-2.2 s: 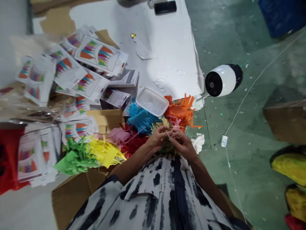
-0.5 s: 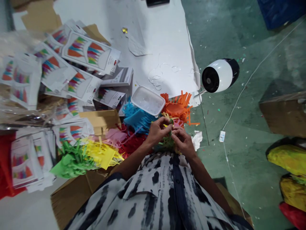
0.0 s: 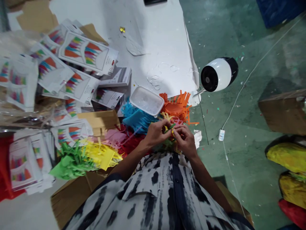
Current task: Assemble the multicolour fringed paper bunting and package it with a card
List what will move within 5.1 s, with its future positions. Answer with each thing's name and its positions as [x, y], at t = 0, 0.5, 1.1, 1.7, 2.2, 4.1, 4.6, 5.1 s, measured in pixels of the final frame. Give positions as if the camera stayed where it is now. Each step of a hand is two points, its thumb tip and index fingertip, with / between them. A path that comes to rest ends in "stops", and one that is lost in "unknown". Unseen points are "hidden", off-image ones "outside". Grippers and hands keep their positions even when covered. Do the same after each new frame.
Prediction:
multicolour fringed paper bunting: [169, 132] [169, 133] [167, 134] [169, 145] [184, 174] [188, 173] [198, 174] [199, 176]
thin white ribbon: hidden hidden hidden [187, 133] [208, 160] [207, 150] [229, 152] [232, 164]
left hand: [172, 130]/[170, 129] [177, 130]/[173, 126] [174, 130]/[175, 131] [181, 147]/[183, 135] [194, 173]/[197, 162] unknown
right hand: [174, 131]/[175, 134] [175, 132]/[176, 135] [174, 133]/[174, 131] [183, 138]/[183, 139] [198, 173]/[198, 161] [207, 156]/[206, 144] [229, 161]/[226, 145] [237, 174]/[231, 154]

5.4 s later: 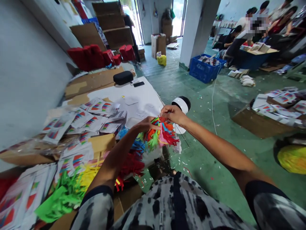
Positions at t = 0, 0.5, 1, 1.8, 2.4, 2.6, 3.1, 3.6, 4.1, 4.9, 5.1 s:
multicolour fringed paper bunting: [159, 133] [153, 136] [147, 138] [147, 136] [147, 137] [147, 137] [150, 137] [148, 138] stops
thin white ribbon: [159, 116] [156, 117] [154, 118] [152, 116] [152, 118] [153, 117] [153, 119] [153, 122] [155, 121] [152, 119] [151, 118]
left hand: [160, 129]/[159, 127] [155, 132]/[152, 131] unknown
right hand: [157, 115]/[162, 115] [154, 116]/[158, 117] [153, 118]/[156, 119] [150, 117]/[154, 117] [151, 117]/[154, 118] [151, 118]/[155, 119] [152, 121]/[155, 122] [154, 123]/[154, 124] [157, 121]/[155, 122] [158, 125]/[155, 121] [155, 123]/[154, 122]

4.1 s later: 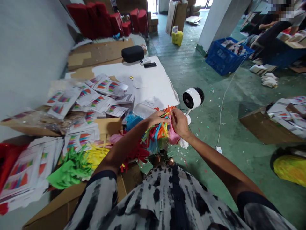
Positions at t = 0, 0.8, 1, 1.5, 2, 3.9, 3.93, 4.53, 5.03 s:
multicolour fringed paper bunting: [161, 131] [157, 131] [158, 130] [162, 125] [166, 128] hidden hidden hidden [154, 135]
thin white ribbon: [170, 114] [169, 111] [168, 111] [167, 109] [172, 108] [183, 103] [180, 104] [148, 122] hidden
left hand: [171, 122]/[169, 122] [164, 126]/[164, 125] [167, 126]/[167, 122] [173, 123]/[170, 120] [177, 128]/[174, 128] unknown
right hand: [173, 114]/[170, 115] [172, 118]/[168, 113] [170, 116]/[169, 115] [165, 109]/[169, 111] [172, 105]/[175, 108] [250, 168]/[247, 177] [248, 170]/[245, 178] [210, 163]/[207, 165] [201, 146]/[198, 126]

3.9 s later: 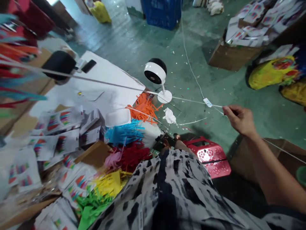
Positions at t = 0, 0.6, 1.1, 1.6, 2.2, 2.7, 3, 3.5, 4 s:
multicolour fringed paper bunting: hidden hidden [106, 149] [151, 141] [163, 138] [163, 137] [159, 140] [165, 139] [161, 155]
thin white ribbon: [136, 89] [127, 126] hidden hidden hidden hidden hidden hidden hidden
right hand: [223, 108]/[225, 115] [200, 120]/[200, 123] [167, 121]/[154, 103] [153, 134]/[150, 117] [154, 125]/[161, 120] [154, 132]/[160, 126] [156, 138]/[161, 135] [160, 136]/[162, 133] [159, 148]/[156, 148]

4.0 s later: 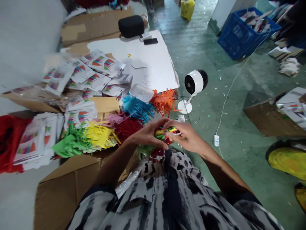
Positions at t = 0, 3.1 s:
multicolour fringed paper bunting: [162, 141] [145, 128]
left hand: [166, 150]/[173, 127] [146, 139]/[146, 139]
right hand: [165, 135]/[163, 133] [154, 135]/[158, 140]

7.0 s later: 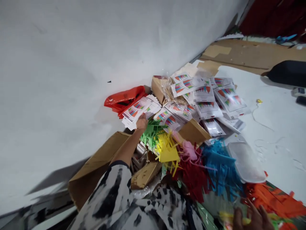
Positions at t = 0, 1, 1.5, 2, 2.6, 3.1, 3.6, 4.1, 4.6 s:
printed bunting packaging card: [137, 109] [136, 110] [135, 110] [135, 106] [192, 173] [215, 211] [223, 224] [219, 212] [211, 203]
left hand: [149, 120]/[147, 117] [141, 120]/[142, 118] [141, 119]/[142, 118] [138, 117]/[138, 119] [193, 142]/[193, 133] [223, 176]/[224, 170] [232, 192]/[226, 182] [219, 179]/[220, 176] [215, 183]/[215, 184]

